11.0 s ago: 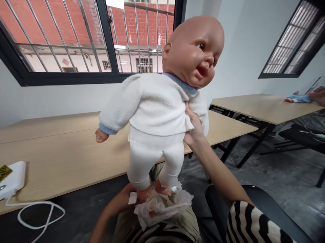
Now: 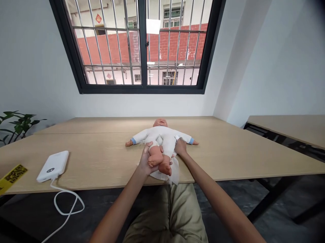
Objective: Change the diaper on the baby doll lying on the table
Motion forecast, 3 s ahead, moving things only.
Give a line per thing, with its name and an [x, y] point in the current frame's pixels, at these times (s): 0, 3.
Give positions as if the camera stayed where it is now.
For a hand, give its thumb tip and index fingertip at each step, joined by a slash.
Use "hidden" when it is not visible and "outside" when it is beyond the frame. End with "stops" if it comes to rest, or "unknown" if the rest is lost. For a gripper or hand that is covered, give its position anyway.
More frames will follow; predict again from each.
white diaper with orange markings: [170, 171] [163, 143]
left hand: [153, 142]/[160, 150] [159, 135]/[161, 135]
right hand: [172, 143]/[173, 140] [167, 136]/[168, 137]

